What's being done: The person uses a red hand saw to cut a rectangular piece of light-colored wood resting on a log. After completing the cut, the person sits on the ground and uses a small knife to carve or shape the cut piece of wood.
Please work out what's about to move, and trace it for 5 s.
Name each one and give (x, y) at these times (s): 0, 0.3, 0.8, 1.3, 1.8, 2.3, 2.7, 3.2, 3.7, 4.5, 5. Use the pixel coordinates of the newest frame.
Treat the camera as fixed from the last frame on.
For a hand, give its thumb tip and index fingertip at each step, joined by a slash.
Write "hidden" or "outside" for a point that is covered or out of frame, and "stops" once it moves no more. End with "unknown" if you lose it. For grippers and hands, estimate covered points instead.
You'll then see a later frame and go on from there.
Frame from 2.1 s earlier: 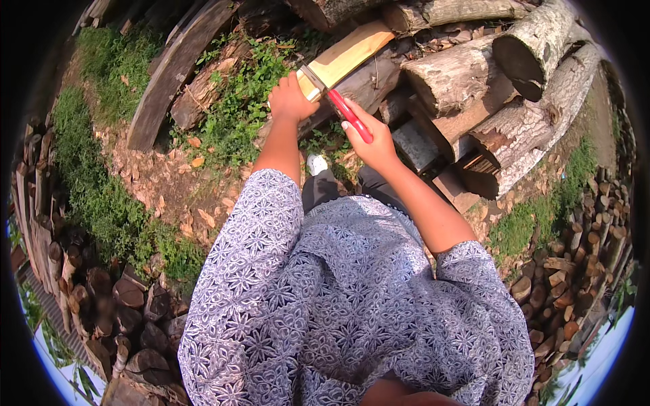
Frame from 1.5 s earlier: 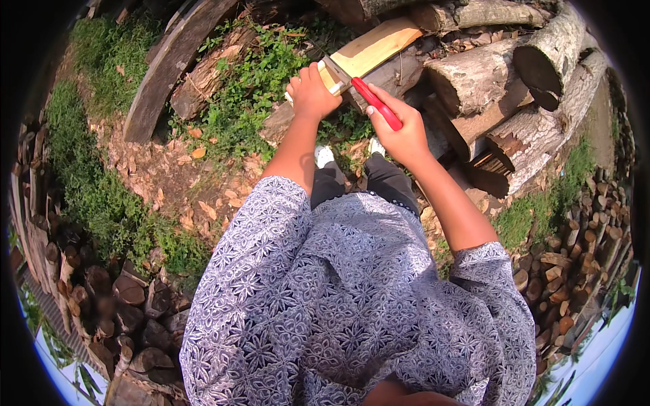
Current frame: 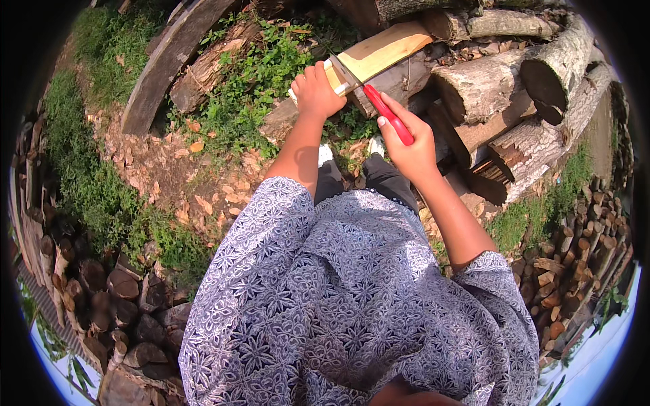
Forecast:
hand saw with red handle: (364, 85) (369, 106) (389, 127) (363, 88) (375, 107) (394, 136) (369, 102) (381, 114) (385, 116) (383, 123) (397, 139)
right hand: (381, 120)/(383, 97) (391, 153)/(394, 126) (413, 179)/(416, 145) (383, 125)/(385, 101) (394, 154)/(399, 128) (419, 188)/(423, 152) (392, 143)/(395, 116) (403, 168)/(408, 140) (405, 164)/(407, 134) (400, 170)/(405, 141) (415, 193)/(422, 165)

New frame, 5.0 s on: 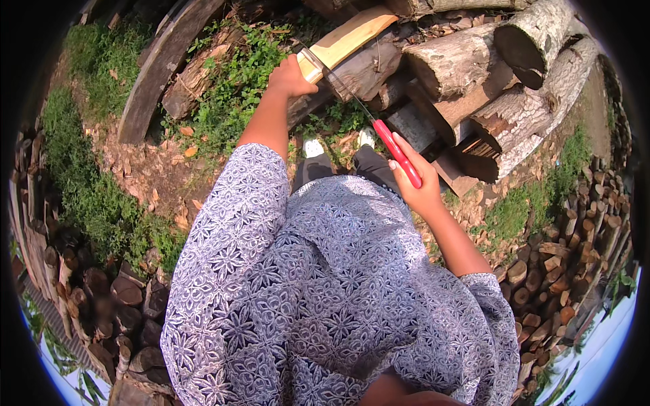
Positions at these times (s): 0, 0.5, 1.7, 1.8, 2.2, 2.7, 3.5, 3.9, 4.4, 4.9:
hand saw with red handle: (367, 112) (355, 94) (363, 87) (366, 79) (332, 68) (362, 105) (337, 87) (333, 75) (352, 97) (331, 70)
left hand: (313, 88)/(293, 62) (313, 89)/(291, 57) (273, 82)/(281, 98) (273, 82)/(280, 98) (273, 83)/(282, 98) (275, 83)/(283, 99) (268, 77)/(273, 91) (270, 77)/(276, 90) stops
right hand: (392, 165)/(396, 135) (377, 131)/(379, 106) (393, 130)/(395, 97) (395, 128)/(397, 93) (355, 98)/(356, 74) (392, 148)/(391, 114) (358, 129)/(360, 101) (357, 109)/(360, 85) (379, 146)/(383, 121) (353, 108)/(360, 84)

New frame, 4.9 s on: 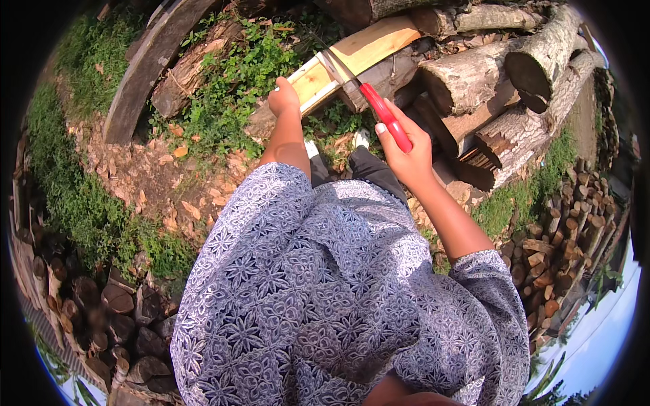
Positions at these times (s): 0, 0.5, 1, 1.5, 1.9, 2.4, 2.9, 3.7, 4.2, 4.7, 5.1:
hand saw with red handle: (359, 84) (357, 88) (357, 95) (364, 94) (391, 134) (359, 109) (388, 142) (368, 111) (377, 114) (371, 120) (386, 90)
light wooden board with small attached frame: (348, 55) (346, 55) (340, 53) (344, 53) (338, 53) stops
right hand: (380, 127)/(386, 102) (376, 132)/(382, 106) (374, 134)/(379, 107) (383, 135)/(388, 108) (413, 182)/(419, 151) (373, 148)/(380, 121) (409, 186)/(415, 157) (388, 159)/(395, 134) (397, 152)/(400, 125) (390, 163)/(394, 135) (406, 131)/(411, 108)

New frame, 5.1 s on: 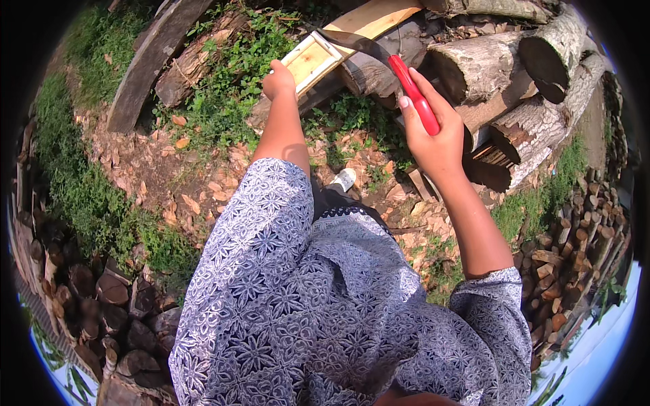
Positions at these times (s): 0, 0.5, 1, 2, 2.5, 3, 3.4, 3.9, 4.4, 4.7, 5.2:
hand saw with red handle: (386, 58) (374, 99) (376, 93) (369, 89) (347, 58) (363, 82) (346, 64) (355, 78) (368, 81) (350, 66) (366, 85)
right hand: (411, 103)/(417, 78) (393, 149)/(401, 123) (408, 145)/(410, 106) (396, 141)/(398, 103) (376, 90)/(376, 65) (387, 125)/(390, 95) (376, 102)/(376, 74) (384, 125)/(389, 98) (395, 117)/(396, 86) (367, 107)/(369, 79) (389, 132)/(393, 106)

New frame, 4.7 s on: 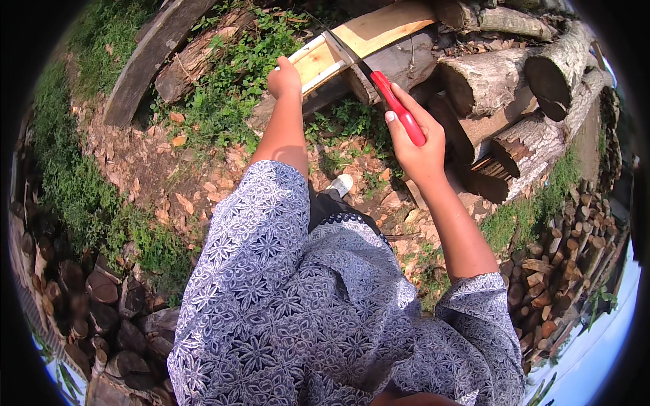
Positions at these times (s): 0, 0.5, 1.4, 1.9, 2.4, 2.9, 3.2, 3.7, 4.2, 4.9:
hand saw with red handle: (370, 74) (381, 94) (394, 90) (382, 97) (397, 100) (356, 70) (377, 94) (382, 96) (365, 73) (357, 68)
left hand: (275, 59)/(281, 73) (276, 66)/(283, 79) (281, 67)/(287, 81) (277, 71)/(285, 84) (275, 70)/(283, 83) (280, 69)/(286, 81) (279, 72)/(286, 83) (279, 68)/(287, 79) (279, 69)/(286, 79) (281, 73)/(286, 83)
right hand: (384, 117)/(388, 89) (401, 143)/(407, 116) (420, 127)/(422, 97) (399, 146)/(404, 118) (422, 148)/(426, 115) (383, 104)/(384, 76) (395, 140)/(401, 111) (398, 140)/(403, 111) (389, 113)/(393, 76) (378, 108)/(380, 79)

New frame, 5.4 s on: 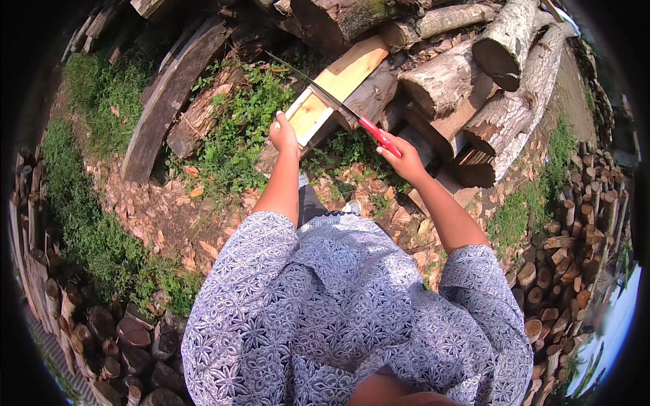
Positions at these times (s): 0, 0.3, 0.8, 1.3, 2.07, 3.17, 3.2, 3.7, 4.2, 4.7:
hand saw with red handle: (347, 111) (346, 119) (312, 127) (298, 133) (304, 138) (319, 88) (321, 83) (281, 64) (288, 48) outside
light wooden board with small attached frame: (334, 84) (336, 92) (303, 102) (282, 103) (267, 81) (196, 23) (199, 20) (283, 28) (294, 37) (284, 64)
left hand: (280, 115)/(285, 123) (297, 132)/(291, 126) (251, 148)/(242, 137) (219, 149)/(218, 135) (195, 126)/(201, 116) (136, 112)/(131, 101) (140, 108)/(130, 96) (220, 105)/(224, 92) (230, 109)/(228, 93) (235, 121)/(245, 110)
right hand: (376, 150)/(377, 131) (377, 158)/(378, 140) (348, 151)/(344, 133) (332, 158)/(325, 136) (316, 172)/(298, 106) (419, 264)/(408, 286) (419, 262)/(406, 285) (389, 186)/(368, 196) (397, 162)/(379, 170) (475, 152)/(473, 153)

